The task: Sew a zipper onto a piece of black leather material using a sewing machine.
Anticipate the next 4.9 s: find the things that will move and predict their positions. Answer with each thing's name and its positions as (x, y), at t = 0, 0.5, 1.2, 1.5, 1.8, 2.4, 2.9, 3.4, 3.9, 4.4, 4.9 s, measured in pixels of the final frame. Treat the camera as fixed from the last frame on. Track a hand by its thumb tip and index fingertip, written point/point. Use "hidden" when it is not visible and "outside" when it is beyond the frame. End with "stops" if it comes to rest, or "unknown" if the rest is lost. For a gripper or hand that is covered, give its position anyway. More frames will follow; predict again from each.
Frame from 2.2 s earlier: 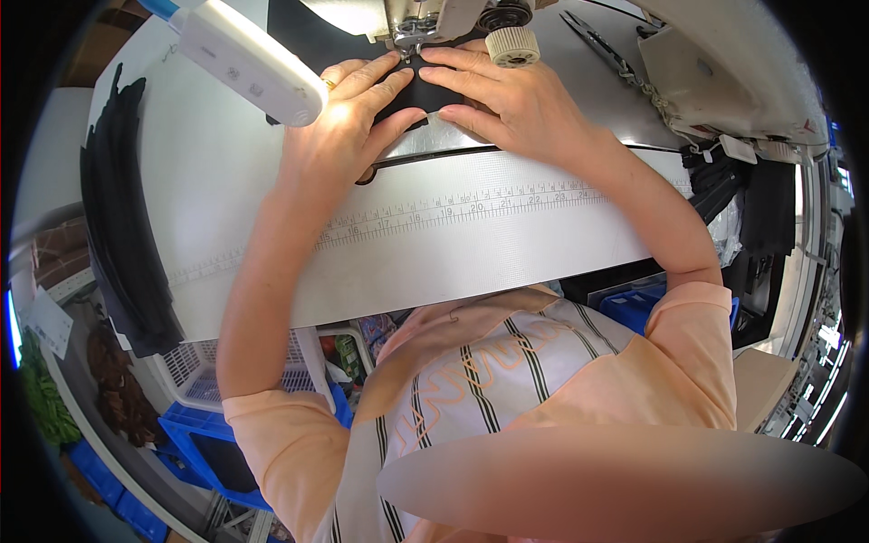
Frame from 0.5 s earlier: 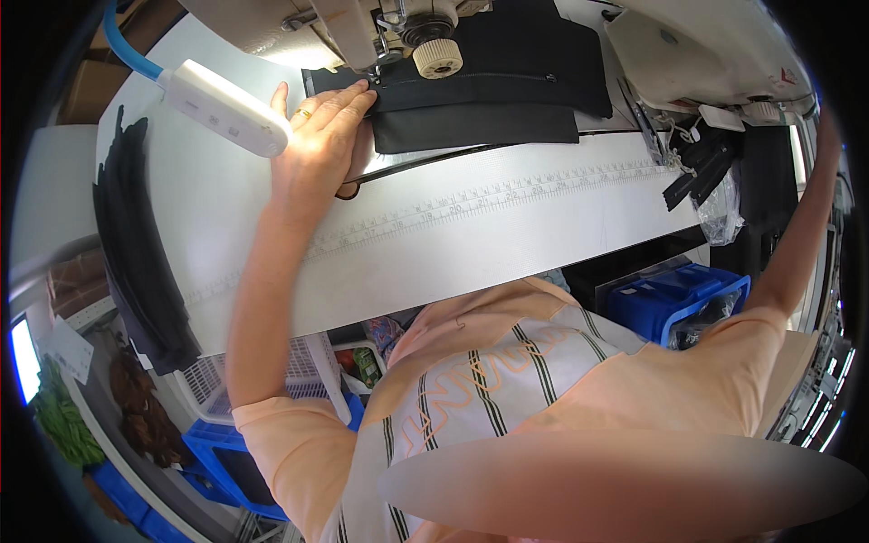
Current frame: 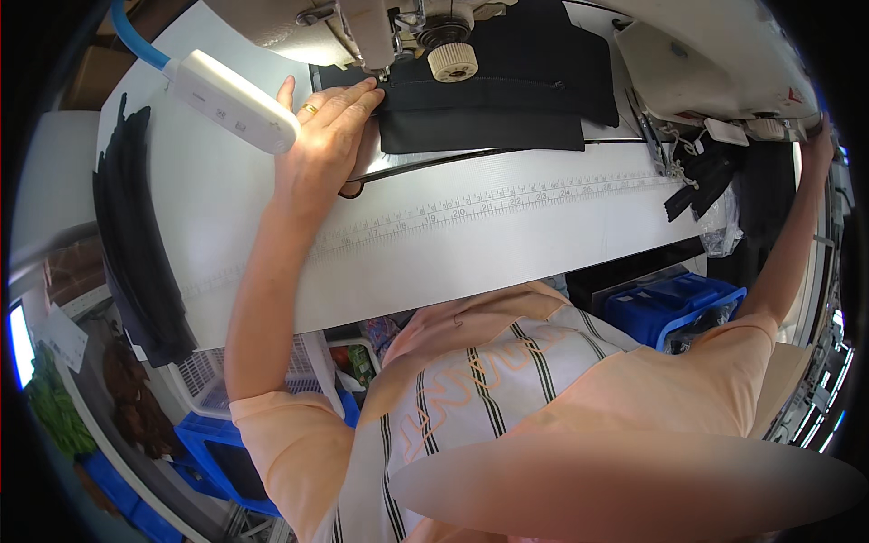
black leather panel with zipper: (475, 87) (473, 85) (470, 100) (472, 99) (473, 100) (473, 100) (471, 99) (481, 98) (480, 116) (485, 95) (498, 81)
left hand: (362, 113)/(376, 94) (361, 110)/(377, 95) (366, 132)/(379, 117) (368, 131)/(380, 115) (370, 131)/(379, 116) (370, 131)/(379, 116) (370, 131)/(379, 116) (361, 133)/(378, 115) (390, 163)/(395, 139) (394, 100)/(359, 129) (390, 137)/(401, 113)

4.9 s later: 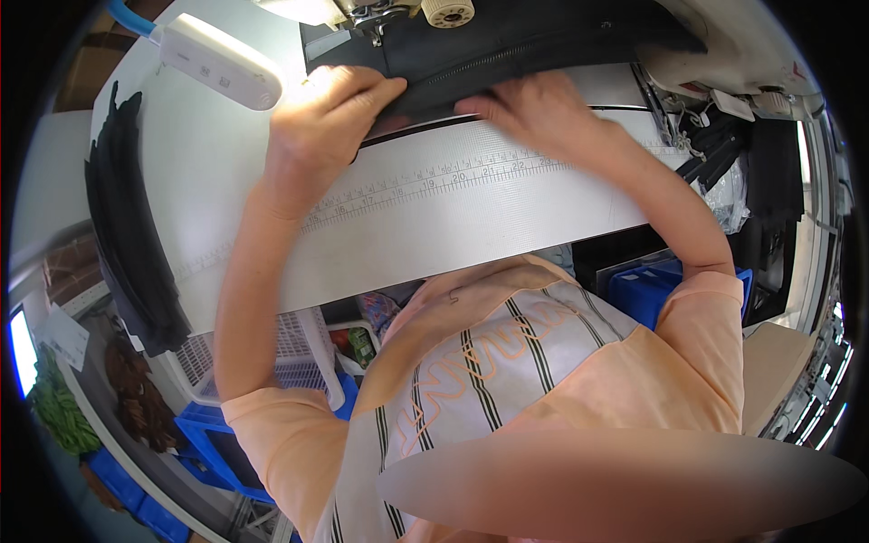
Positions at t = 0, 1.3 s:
black leather panel with zipper: (496, 48) (478, 37)
left hand: (383, 104)/(395, 80) (356, 87)/(375, 64)
right hand: (471, 121)/(465, 89) outside

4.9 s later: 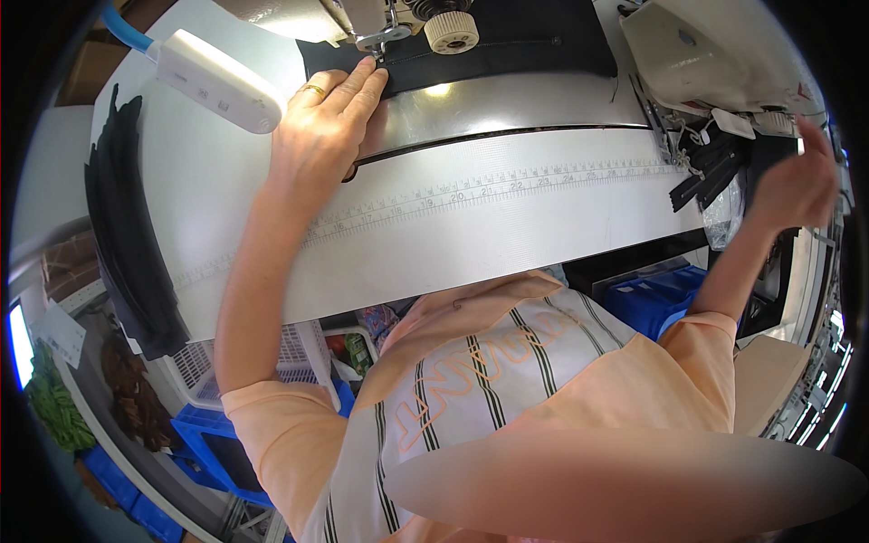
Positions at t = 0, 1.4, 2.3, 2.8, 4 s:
black leather panel with zipper: (478, 48) (490, 50) (481, 172) (474, 162) (478, 134)
left hand: (371, 103)/(382, 72) (372, 90)/(382, 67) (414, 139)/(405, 85) (405, 126)/(396, 75) (448, 217)/(427, 199)
right hand: (798, 135)/(795, 108) (594, 56)/(575, 33) (426, 124)/(428, 29) (434, 99)/(432, 26) (531, 315)/(543, 292)

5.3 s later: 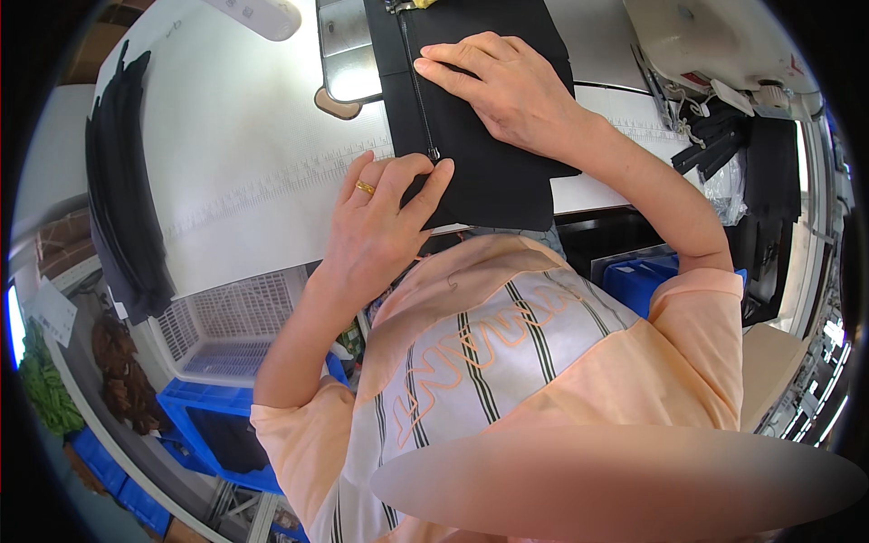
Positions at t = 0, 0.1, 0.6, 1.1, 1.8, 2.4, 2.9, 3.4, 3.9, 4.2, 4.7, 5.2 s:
black leather panel with zipper: (475, 115) (475, 117) (482, 107) (482, 100) (476, 86) (463, 50) (447, 29) (438, 30) (434, 18) (434, 15) (433, 14) (450, 25)
left hand: (426, 221)/(446, 168) (425, 222)/(445, 168) (437, 228)/(422, 176) (399, 123)/(399, 82) (397, 121)/(402, 75) (393, 83)/(393, 53) (403, 85)/(400, 49) (404, 63)/(400, 36) (403, 59)/(396, 33) (401, 58)/(395, 32) (403, 54)/(397, 30) (394, 49)/(399, 25)
right hand: (467, 86)/(425, 65) (471, 93)/(430, 71) (486, 192)/(446, 165) (486, 197)/(445, 173) (485, 178)/(443, 159) (470, 119)/(431, 102) (461, 79)/(426, 60) outside/(447, 9) (434, 50)/(419, 27) (431, 47)/(419, 26) (434, 44)/(419, 23) outside

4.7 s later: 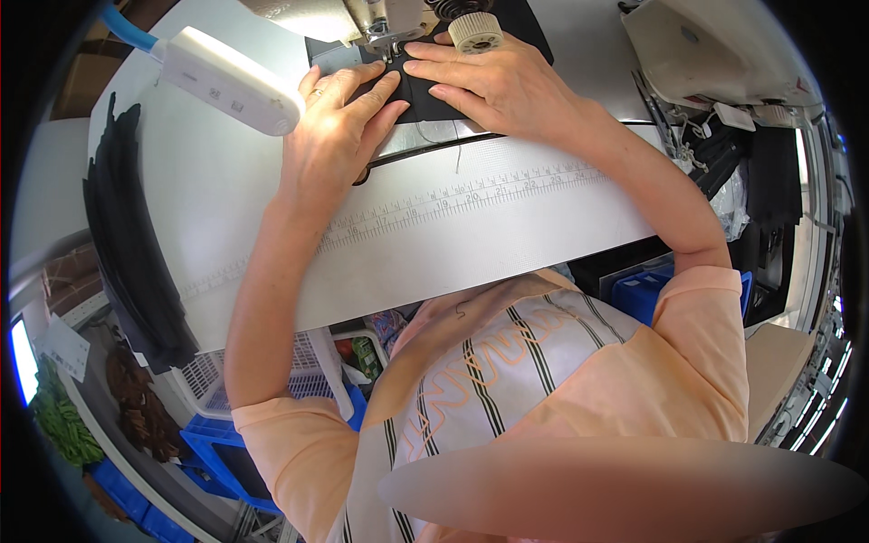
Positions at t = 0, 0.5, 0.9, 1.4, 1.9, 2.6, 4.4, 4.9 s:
black leather panel with zipper: (429, 57) (447, 62) (451, 58) (469, 78) (488, 118) (485, 118) (496, 105) (489, 107)
left hand: (402, 104)/(394, 78) (392, 99)/(395, 72) (365, 95)/(375, 75) (341, 89)/(353, 67) (411, 130)/(393, 86) (415, 127)/(406, 85) (427, 101)/(420, 58) unknown
right hand: (433, 90)/(416, 67) outside outside (604, 18)/(617, 19) (514, 95)/(513, 83) (456, 94)/(425, 75) unknown

